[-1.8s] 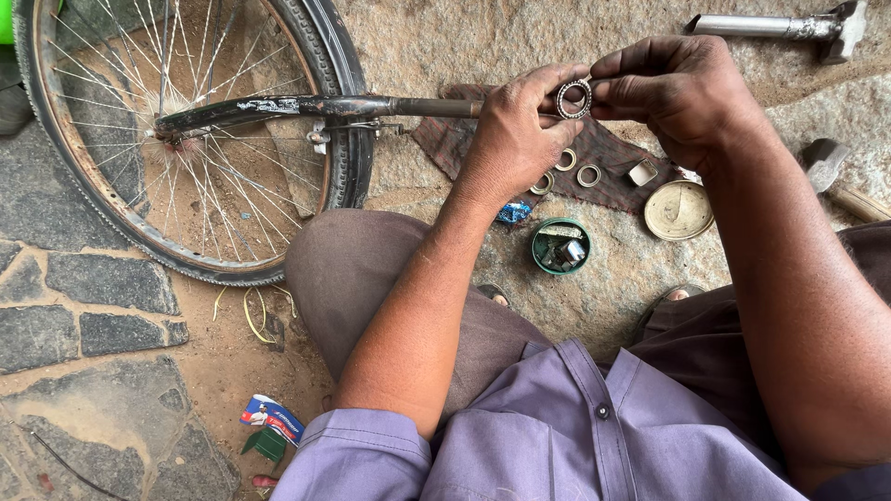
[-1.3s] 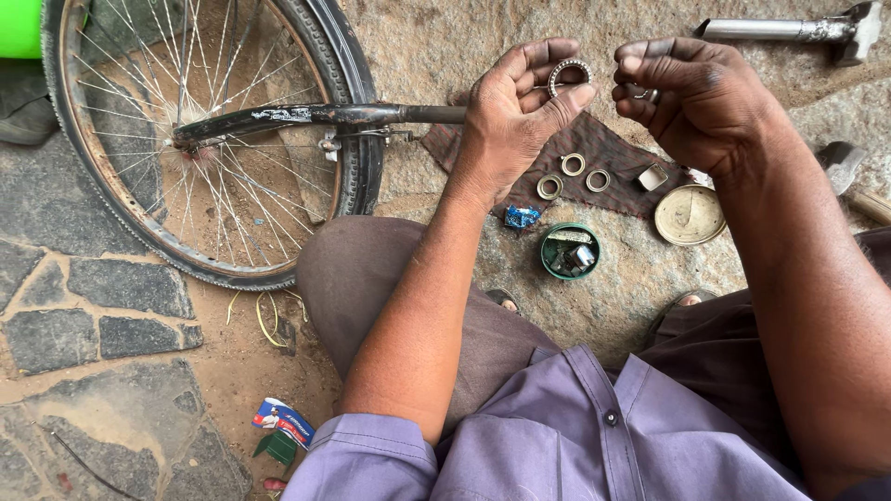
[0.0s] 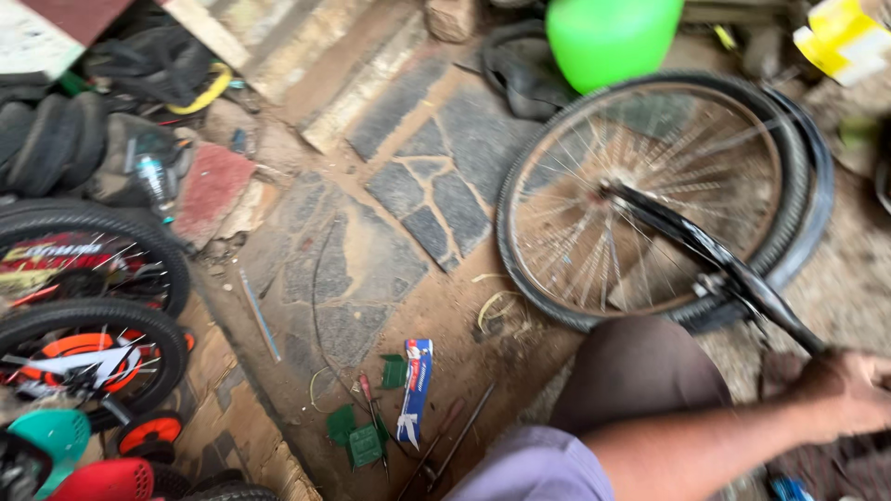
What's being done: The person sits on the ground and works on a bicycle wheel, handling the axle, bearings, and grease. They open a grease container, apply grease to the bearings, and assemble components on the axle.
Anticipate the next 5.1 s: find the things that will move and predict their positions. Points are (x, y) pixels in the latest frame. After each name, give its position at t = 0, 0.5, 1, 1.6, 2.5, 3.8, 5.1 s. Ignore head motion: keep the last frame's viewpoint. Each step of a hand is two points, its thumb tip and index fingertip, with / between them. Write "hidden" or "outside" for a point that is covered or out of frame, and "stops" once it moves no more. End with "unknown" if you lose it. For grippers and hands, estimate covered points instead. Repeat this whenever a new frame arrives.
bearing race ring lined with steel balls: hidden hidden outside (883, 441) (818, 456) (786, 437) (786, 437)
left hand: outside (878, 418)/(872, 399) outside outside outside/(880, 472) outside/(875, 497) (876, 498)/(878, 486)
right hand: (782, 314)/(771, 314) (759, 332)/(744, 334) outside outside outside outside outside

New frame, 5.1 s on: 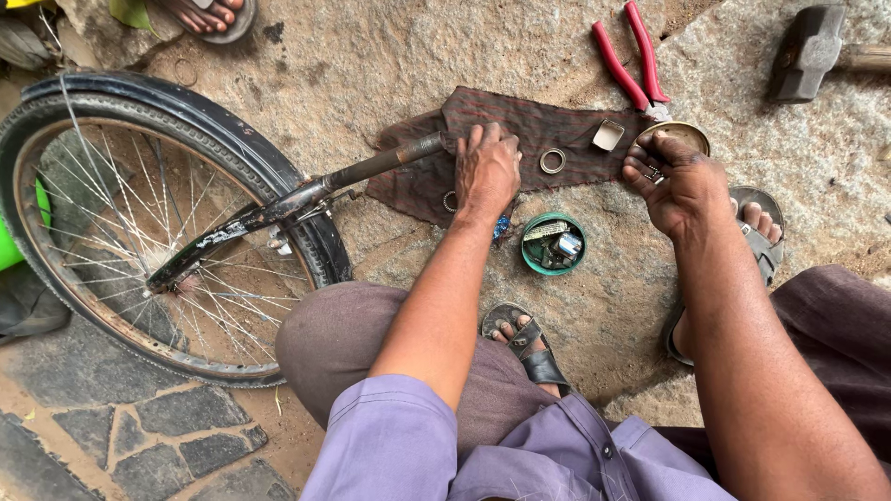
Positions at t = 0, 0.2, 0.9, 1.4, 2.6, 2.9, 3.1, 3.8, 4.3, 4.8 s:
left hand: (520, 153)/(513, 142) (516, 157)/(513, 155) (509, 161)/(516, 159) (522, 167)/(524, 168) (520, 167)/(526, 163) (527, 165)/(528, 170) (526, 165)/(528, 170) (584, 163)/(576, 149) (500, 134)/(500, 113) (506, 141)/(503, 105)
right hand: (659, 134)/(648, 139) (662, 137)/(650, 141) (659, 138)/(647, 144) (660, 136)/(645, 142) (662, 138)/(649, 145) (659, 140)/(648, 144) (660, 139)/(648, 145) (643, 142)/(630, 149) (608, 174)/(607, 164) (608, 163)/(603, 157)

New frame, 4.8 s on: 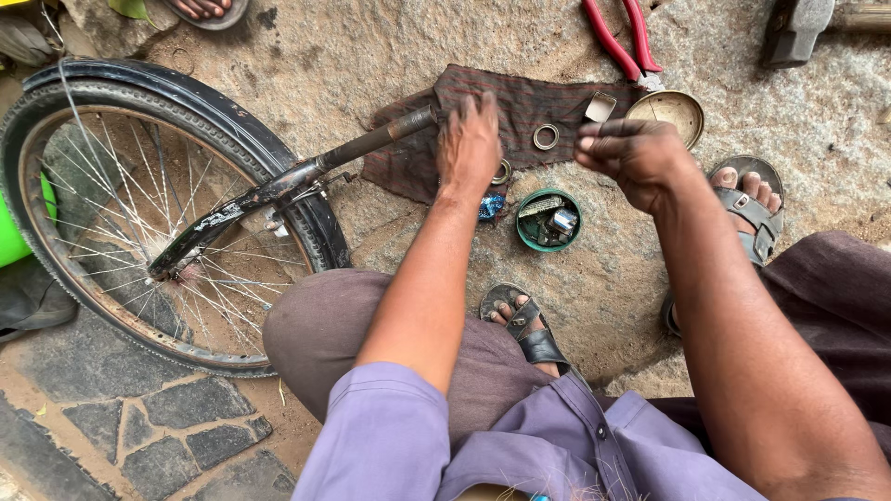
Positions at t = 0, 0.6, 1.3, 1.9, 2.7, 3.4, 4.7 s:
bunch of small steel bearing balls: hidden (637, 107) (692, 110) (695, 108) (683, 103) (672, 100) (645, 124)
left hand: (489, 124)/(484, 87) (497, 139)/(487, 109) (641, 271)/(645, 277) (640, 269)/(646, 267) (647, 273)/(642, 262) (557, 75)/(549, 39) (288, 113)/(188, 52)
right hand: (590, 140)/(585, 134) (644, 81)/(634, 79) (704, 83)/(708, 81) (712, 85)/(705, 82) (704, 76)/(690, 77) (690, 64)/(672, 70) (665, 77)/(645, 83)

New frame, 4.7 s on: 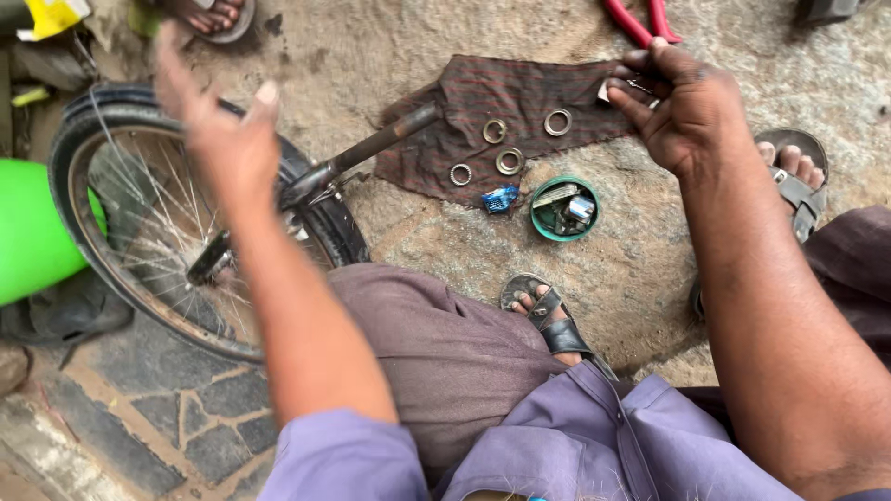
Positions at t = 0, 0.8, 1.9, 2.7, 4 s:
brass-coloured bearing cup ring: (494, 131) (494, 131) (428, 71) (364, 124) (416, 132)
bunch of small steel bearing balls: (642, 90) (630, 74) hidden hidden hidden
left hand: (272, 92)/(167, 32) (283, 244)/(254, 222) (485, 67)/(450, 30) (426, 115)/(405, 67) (473, 116)/(457, 80)
right hand: (661, 38)/(641, 46) (650, 31)/(640, 36) (595, 64)/(578, 54) (520, 80)/(497, 68) (476, 88)/(473, 71)

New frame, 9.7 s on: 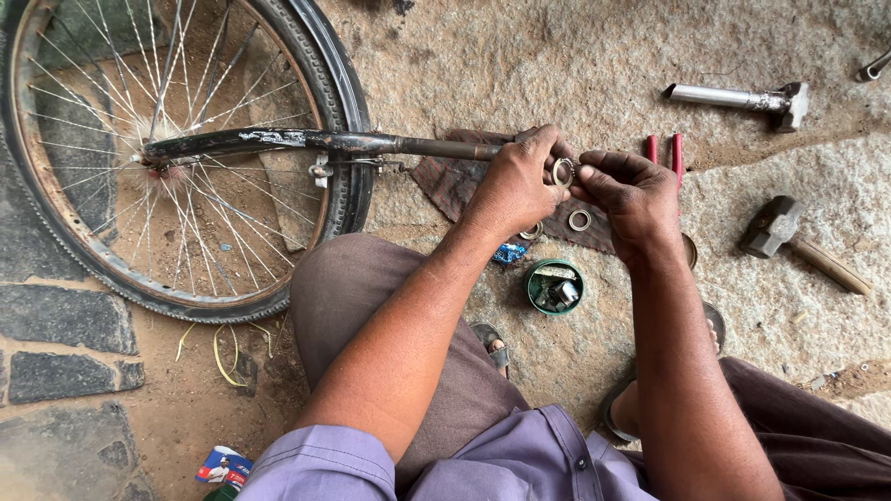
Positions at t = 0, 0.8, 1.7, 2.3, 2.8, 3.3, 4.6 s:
brass-coloured bearing cup ring: (562, 171) (562, 174) (565, 170) (566, 149) (561, 167) (561, 153) (471, 85)
left hand: (570, 185)/(563, 157) (564, 185)/(567, 154) (568, 186)/(568, 157) (574, 171)/(571, 118) (569, 190)/(567, 151) (573, 178)/(564, 135) (447, 58)/(464, 64)
right hand: (585, 171)/(586, 161) (601, 179)/(588, 157) (585, 174)/(588, 160) (578, 206)/(575, 201) (621, 141)/(587, 151) (660, 130)/(586, 135) (513, 221)/(511, 204)

